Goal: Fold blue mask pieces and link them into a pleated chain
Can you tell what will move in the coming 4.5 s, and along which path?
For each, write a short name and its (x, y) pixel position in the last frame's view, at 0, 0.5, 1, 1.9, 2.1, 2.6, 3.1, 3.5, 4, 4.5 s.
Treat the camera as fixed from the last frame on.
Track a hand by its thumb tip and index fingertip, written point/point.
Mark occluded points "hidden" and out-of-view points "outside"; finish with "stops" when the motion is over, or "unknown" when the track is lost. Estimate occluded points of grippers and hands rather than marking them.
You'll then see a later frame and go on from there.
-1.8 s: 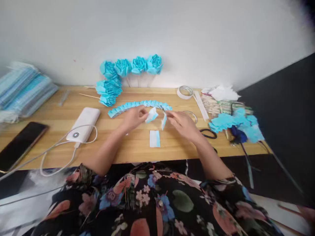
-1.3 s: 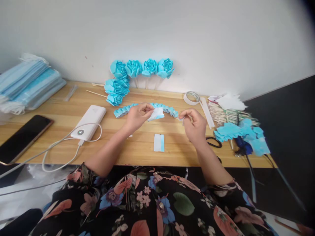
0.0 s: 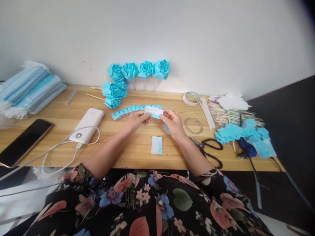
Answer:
folded white and blue mask piece: (155, 112) (156, 118) (155, 117) (157, 128) (158, 128) (157, 128) (158, 128) (158, 128) (154, 117) (155, 115)
left hand: (152, 114)/(151, 119) (153, 118)/(151, 123) (153, 117)/(151, 121) (157, 126)/(150, 129) (156, 125)/(149, 128) (157, 126)/(150, 129) (157, 125)/(150, 128) (156, 125)/(149, 128) (153, 116)/(147, 121) (156, 117)/(151, 122)

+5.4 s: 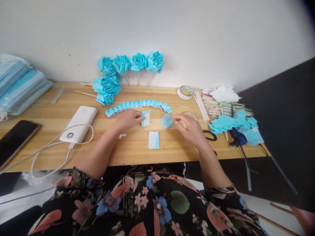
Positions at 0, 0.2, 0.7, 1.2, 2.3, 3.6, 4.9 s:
folded white and blue mask piece: (146, 119) (145, 119) (147, 117) (148, 118) (147, 126) stops
white mask piece with blue edge: (154, 140) (154, 140) (153, 141) (146, 145) stops
black scissors: (209, 137) (209, 137) (209, 137) (209, 137) (209, 137) (189, 142) (173, 139)
curled white tape strip: (190, 118) (190, 118) (190, 118) (190, 118) (162, 125) (158, 106) (161, 110)
left hand: (144, 118)/(137, 124) (144, 118)/(137, 122) (143, 114)/(143, 107) (145, 113)/(148, 110) (160, 128)/(161, 129) (152, 111)/(154, 120) (153, 120)/(160, 123)
right hand: (175, 121)/(171, 118) (172, 130)/(168, 129) (160, 135)/(159, 132) (164, 132)/(163, 126) (166, 125)/(163, 126) (189, 141)/(174, 136) (171, 139)/(157, 133)

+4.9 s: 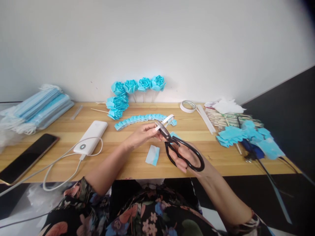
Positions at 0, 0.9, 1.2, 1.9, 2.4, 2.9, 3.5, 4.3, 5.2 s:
black scissors: (178, 146) (173, 162) (180, 151) (177, 149) (177, 148) (178, 147) (183, 150) (304, 168) (201, 139)
curled white tape strip: (166, 121) (164, 121) (165, 120) (167, 123) (166, 121) (168, 124) (169, 124) (198, 129) (189, 132)
left hand: (158, 129)/(165, 134) (158, 125)/(157, 135) (158, 125)/(159, 135) (160, 128)/(159, 136) (160, 127)/(162, 135) (163, 132)/(164, 139) (163, 133)/(162, 139) (198, 136)/(197, 135) (153, 131)/(156, 131)
right hand: (177, 147)/(163, 143) (170, 170)/(155, 157) (180, 150)/(165, 145) (177, 144)/(164, 142) (177, 144)/(162, 140) (179, 140)/(164, 141) (177, 139)/(163, 141) (265, 137)/(240, 129) (190, 119)/(188, 120)

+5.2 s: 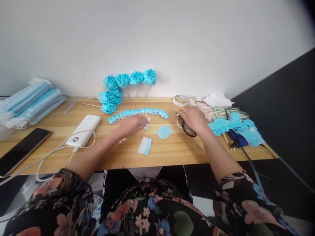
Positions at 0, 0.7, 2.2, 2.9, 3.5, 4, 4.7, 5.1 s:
folded white and blue mask piece: (147, 123) (147, 123) (147, 123) (147, 123) (143, 126) (146, 133) stops
pleated blue chain: (138, 111) (137, 112) (133, 112) (125, 117) (118, 118) stops
left hand: (145, 124)/(148, 124) (127, 123)/(132, 123) (119, 120)/(121, 110) (121, 119)/(127, 113) (136, 127)/(141, 127) (143, 118)/(146, 120) (143, 114)/(143, 118) (146, 116)/(144, 122)
right hand: (181, 112)/(179, 113) (160, 111)/(160, 112) (155, 113)/(154, 106) (152, 111)/(149, 102) (180, 103)/(175, 98) (182, 109)/(178, 105) (163, 117)/(159, 117) (164, 126)/(163, 128)

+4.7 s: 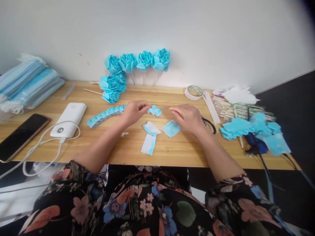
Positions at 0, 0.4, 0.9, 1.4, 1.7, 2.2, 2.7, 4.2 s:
blue square mask piece: (171, 128) (171, 129) (157, 112) (157, 106) (158, 108) (154, 104) (154, 111) (152, 109)
left hand: (150, 107)/(149, 111) (153, 110)/(150, 116) (148, 97)/(159, 113) (156, 108)/(155, 112) (156, 111)/(154, 115) (149, 95)/(157, 111) (156, 107)/(155, 113) (158, 110)/(154, 111)
right hand: (173, 112)/(168, 111) (173, 122)/(171, 124) (162, 108)/(163, 107) (171, 98)/(161, 99) (163, 106)/(162, 105) (161, 109)/(158, 109) (163, 107)/(161, 98) (160, 111)/(159, 110)

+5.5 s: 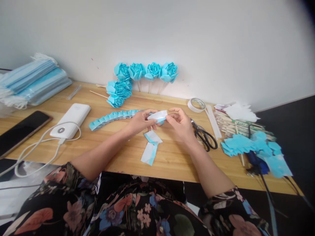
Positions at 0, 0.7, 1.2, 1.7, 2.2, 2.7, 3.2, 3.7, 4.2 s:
blue square mask piece: (158, 117) (160, 116) (160, 118) (160, 116) (162, 123) (165, 127) (158, 113) stops
left hand: (158, 121)/(160, 115) (155, 118)/(157, 111) (155, 112)/(153, 100) (160, 118)/(154, 124) (161, 122)/(155, 128) (163, 126)/(158, 132) (157, 113)/(154, 118) (159, 115)/(154, 120) (160, 116)/(155, 120)
right hand: (167, 116)/(168, 112) (165, 119)/(163, 109) (160, 124)/(158, 114) (161, 121)/(158, 113) (163, 119)/(162, 121) (161, 121)/(161, 122) (170, 120)/(165, 106) (161, 122)/(156, 123) (159, 123)/(156, 124)

